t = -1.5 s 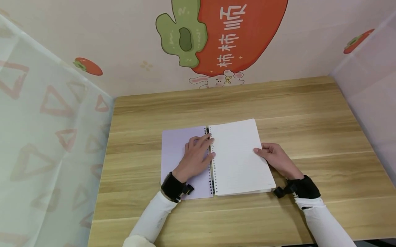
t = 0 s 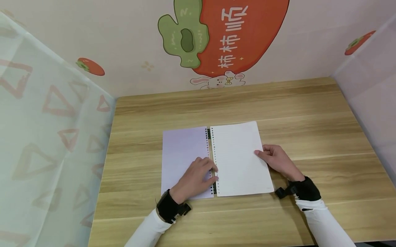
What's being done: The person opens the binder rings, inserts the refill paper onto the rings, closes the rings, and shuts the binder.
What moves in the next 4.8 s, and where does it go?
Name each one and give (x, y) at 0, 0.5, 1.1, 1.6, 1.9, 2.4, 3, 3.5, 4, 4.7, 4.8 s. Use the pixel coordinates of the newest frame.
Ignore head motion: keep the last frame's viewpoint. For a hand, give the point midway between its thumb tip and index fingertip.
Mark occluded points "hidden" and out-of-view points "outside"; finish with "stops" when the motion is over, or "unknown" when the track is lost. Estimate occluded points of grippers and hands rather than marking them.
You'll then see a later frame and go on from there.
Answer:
left hand: (215, 176) (218, 188) (218, 190) (217, 188) (218, 188) (208, 151) (202, 130) stops
right hand: (254, 155) (258, 155) (265, 149) (252, 141) (239, 135) (225, 127) (211, 128) stops

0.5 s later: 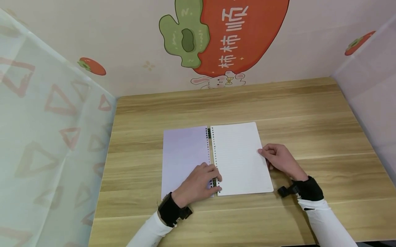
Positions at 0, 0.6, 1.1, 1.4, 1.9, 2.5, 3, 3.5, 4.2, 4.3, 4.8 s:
left hand: (218, 188) (218, 189) (217, 187) (218, 187) (208, 150) (203, 130) stops
right hand: (258, 154) (265, 149) (252, 141) (239, 134) (225, 126) (211, 127) stops

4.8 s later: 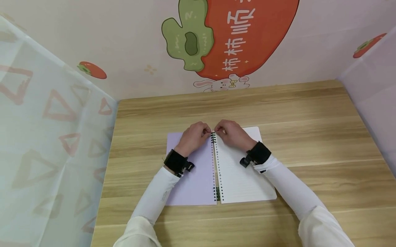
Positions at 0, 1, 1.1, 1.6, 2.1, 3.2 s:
left hand: (207, 134) (208, 144) (209, 144) (209, 143) (206, 146) (212, 191)
right hand: (213, 132) (214, 142) (214, 142) (214, 142) (220, 143) (219, 188)

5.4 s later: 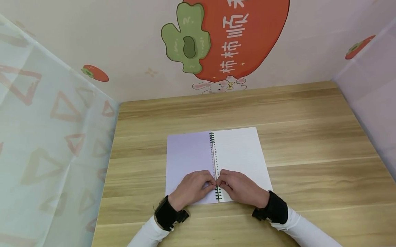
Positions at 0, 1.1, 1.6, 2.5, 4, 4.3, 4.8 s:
left hand: (213, 188) (213, 189) (213, 192) (215, 202) (180, 175) (170, 171) (165, 174)
right hand: (215, 187) (216, 188) (218, 191) (219, 199) (230, 182) (236, 179) (236, 179)

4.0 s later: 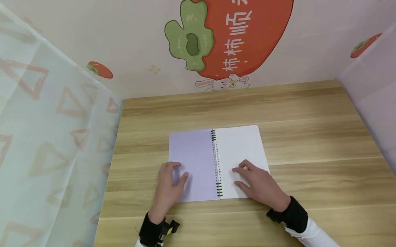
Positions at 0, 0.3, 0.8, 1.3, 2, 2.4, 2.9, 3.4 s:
white hole-punched refill paper: (241, 162) (241, 162) (241, 162) (241, 162) (237, 155) (241, 155) (241, 155) hidden
purple ring binder notebook: (215, 164) (215, 164) (216, 163) (215, 163) (211, 156) (213, 156) (223, 148) hidden
left hand: (182, 172) (171, 167) (167, 170) (167, 196) (172, 185) (192, 184) (232, 180) unknown
right hand: (231, 180) (238, 177) (238, 176) (237, 175) (233, 168) (235, 165) (254, 132) unknown

